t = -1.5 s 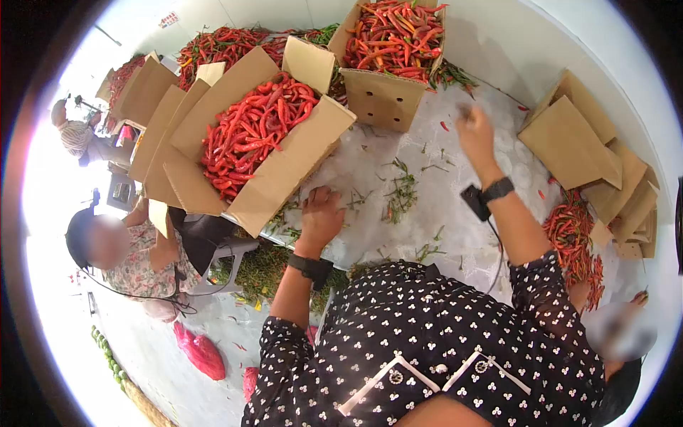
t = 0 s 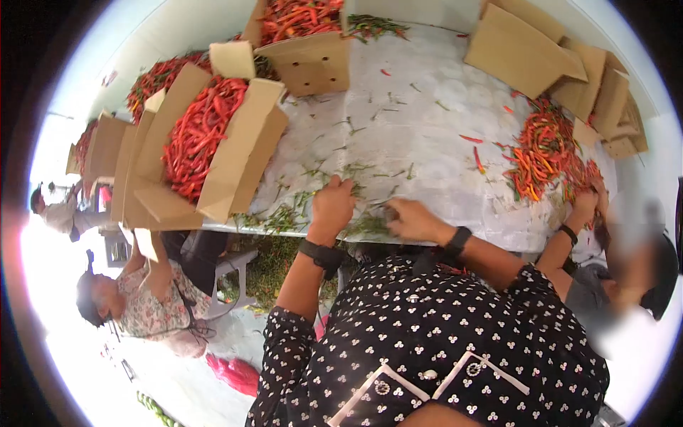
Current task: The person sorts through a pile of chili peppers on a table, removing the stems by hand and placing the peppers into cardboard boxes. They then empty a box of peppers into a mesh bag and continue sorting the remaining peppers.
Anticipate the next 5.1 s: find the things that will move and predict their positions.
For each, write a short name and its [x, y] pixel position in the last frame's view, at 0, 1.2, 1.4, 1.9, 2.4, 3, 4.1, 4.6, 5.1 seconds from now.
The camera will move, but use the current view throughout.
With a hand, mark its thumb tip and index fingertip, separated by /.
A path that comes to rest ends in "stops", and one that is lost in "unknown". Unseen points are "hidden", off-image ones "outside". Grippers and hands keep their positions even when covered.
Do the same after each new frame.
pair of red chilies: [473, 143] [476, 139] [473, 138] [511, 163] [472, 147] [402, 123] hidden hidden hidden
small bunch of chili scraps with stems: hidden [446, 235] [446, 235] [446, 235] [446, 235] [446, 235] hidden [454, 231] [394, 219]
left hand: [349, 199]/[348, 190] [344, 203]/[340, 198] [345, 203]/[340, 198] [343, 201]/[338, 196] [336, 199]/[332, 195] [331, 205]/[327, 200] [357, 198]/[352, 200] [366, 229]/[367, 210] [285, 219]/[273, 206]
right hand: [390, 224]/[388, 208] [484, 147]/[488, 144] [475, 146]/[479, 143] [509, 159]/[506, 160] [482, 146]/[462, 140] [406, 130]/[396, 127] [356, 191]/[357, 192] [453, 215]/[453, 219] [382, 218]/[382, 224]

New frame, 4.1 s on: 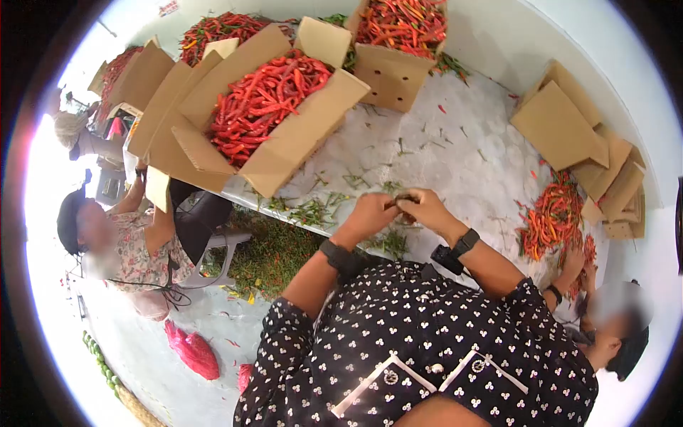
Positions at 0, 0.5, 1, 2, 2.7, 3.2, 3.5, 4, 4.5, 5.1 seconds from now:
open cardboard box of red chilies: [270, 110] [270, 110] [270, 110] [277, 109] [321, 166] [393, 174] [394, 173] [424, 176] [420, 177] [430, 164]
small bunch of chili scraps with stems: hidden [461, 267] [415, 241] [355, 129] [430, 201] hidden hidden hidden hidden hidden
left hand: [398, 209]/[391, 210] [394, 241]/[401, 224] [322, 206]/[314, 190] [237, 168]/[232, 162] [275, 244]/[274, 242] [349, 258]/[331, 234] [300, 222]/[285, 192] [311, 155]/[329, 144] [266, 182]/[250, 169] [268, 369]/[261, 378]
right hand: [399, 203]/[397, 204] [468, 252]/[467, 256] [410, 236]/[407, 241] [337, 99]/[335, 108] [408, 175]/[405, 160] [489, 196]/[486, 183] [493, 187]/[483, 179] [507, 159]/[497, 153] [514, 154]/[499, 150] [512, 127]/[504, 114]

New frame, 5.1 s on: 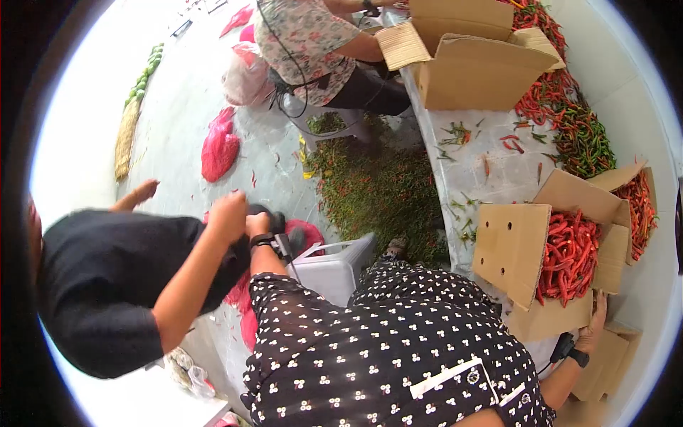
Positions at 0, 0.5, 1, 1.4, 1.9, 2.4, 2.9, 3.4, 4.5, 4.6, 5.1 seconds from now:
open cardboard box of red chilies: [555, 256] [560, 258] [560, 255] [556, 250] [446, 232] [429, 252] [297, 262] [266, 283] stops
handful of red and orange chilies: hidden hidden hidden hidden hidden hidden hidden [503, 229] [504, 219] [517, 226] [524, 242]
left hand: [262, 212]/[245, 211] [352, 205]/[347, 195] [471, 224]/[469, 226] [465, 227]/[467, 219] [352, 213]/[361, 210] [251, 271]/[256, 266] [240, 285]/[241, 285] [363, 252]/[359, 244] [510, 212]/[506, 204] [509, 219]/[508, 210] [536, 239]/[532, 233]
right hand: [599, 298]/[600, 288] [606, 282]/[598, 279] [589, 272]/[591, 264] [573, 277]/[573, 268] [539, 242]/[535, 235] [541, 255]/[536, 245] [454, 263]/[452, 240] [532, 274]/[541, 265] [526, 239]/[528, 236] [532, 239]/[532, 237] [547, 249]/[542, 248]

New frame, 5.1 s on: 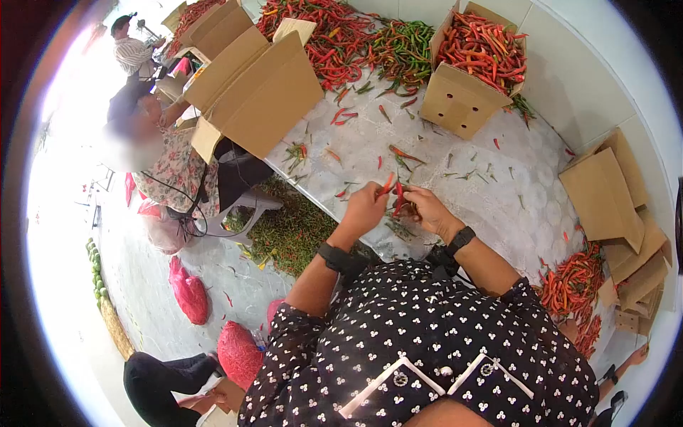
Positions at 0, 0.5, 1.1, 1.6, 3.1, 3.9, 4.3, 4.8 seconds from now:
handful of red and orange chilies: [398, 197] [412, 210] [432, 199] [440, 194] hidden [459, 224] [458, 223] [413, 198]
left hand: [385, 197]/[378, 194] [403, 193]/[401, 197] [374, 162]/[375, 156] [388, 171]/[389, 165] [356, 195]/[356, 196] [362, 173]/[363, 168] [346, 164]/[340, 164] [393, 195]/[392, 193]
right hand: [403, 192]/[398, 196] [408, 200]/[405, 208] [430, 187]/[420, 193] [453, 178]/[440, 175] [510, 1]/[503, 6] [455, 214]/[452, 216] [453, 212]/[451, 213] [403, 190]/[405, 192]

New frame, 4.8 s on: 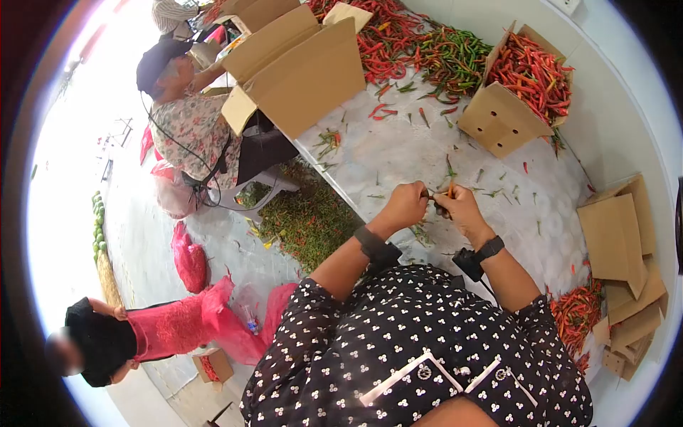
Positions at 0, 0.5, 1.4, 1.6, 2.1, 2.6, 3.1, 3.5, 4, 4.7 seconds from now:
handful of red and orange chilies: [441, 203] [445, 192] [448, 187] [459, 180] [467, 197] [458, 195] [463, 203] [465, 211] [470, 211] [475, 213]
left hand: [425, 197]/[423, 195] [394, 153]/[393, 156] [428, 185]/[426, 184] [406, 150]/[401, 150] [392, 123]/[392, 116] [440, 173]/[442, 174] [448, 189]/[450, 187] [448, 194]/[449, 189] [433, 185]/[431, 183] [433, 216]/[440, 192]
right hand: [436, 195]/[437, 196] [434, 190]/[438, 194] [442, 177]/[442, 180] [457, 171]/[455, 174] [471, 185]/[465, 188] [463, 181]/[456, 182] [465, 190]/[461, 192] [459, 198]/[459, 202] [476, 186]/[460, 199] [494, 194]/[470, 195]

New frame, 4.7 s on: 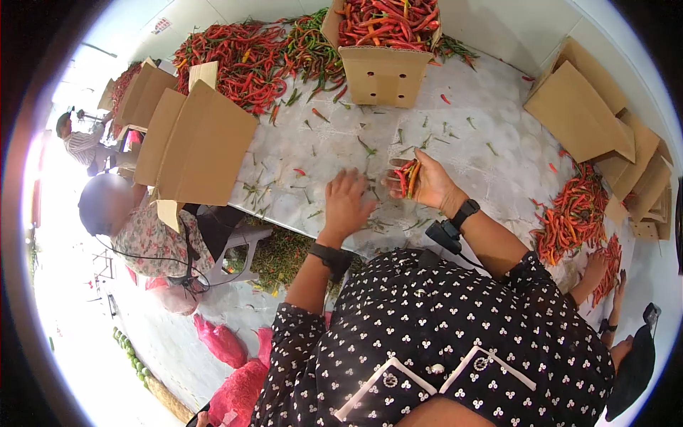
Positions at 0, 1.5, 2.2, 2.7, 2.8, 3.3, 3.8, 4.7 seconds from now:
handful of red and orange chilies: [408, 177] [381, 171] [344, 129] [319, 133] [319, 151] [363, 144] [361, 142] [374, 152]
loose bunch of long red chilies: hidden hidden [257, 90] [257, 90] [257, 90] [248, 80] [254, 85] [305, 146]
left hand: [371, 202]/[365, 177] [369, 169]/[367, 169] [329, 178]/[329, 185] [313, 159]/[313, 159] [316, 149]/[315, 144] [277, 80]/[266, 69] [265, 75]/[250, 67] [308, 154]/[306, 123]
right hand: [416, 148]/[393, 164] [382, 155]/[366, 157] [339, 109]/[337, 110] [303, 130]/[310, 137] [311, 142]/[313, 149] [357, 131]/[355, 135] [356, 129]/[354, 135] [371, 142]/[363, 139]

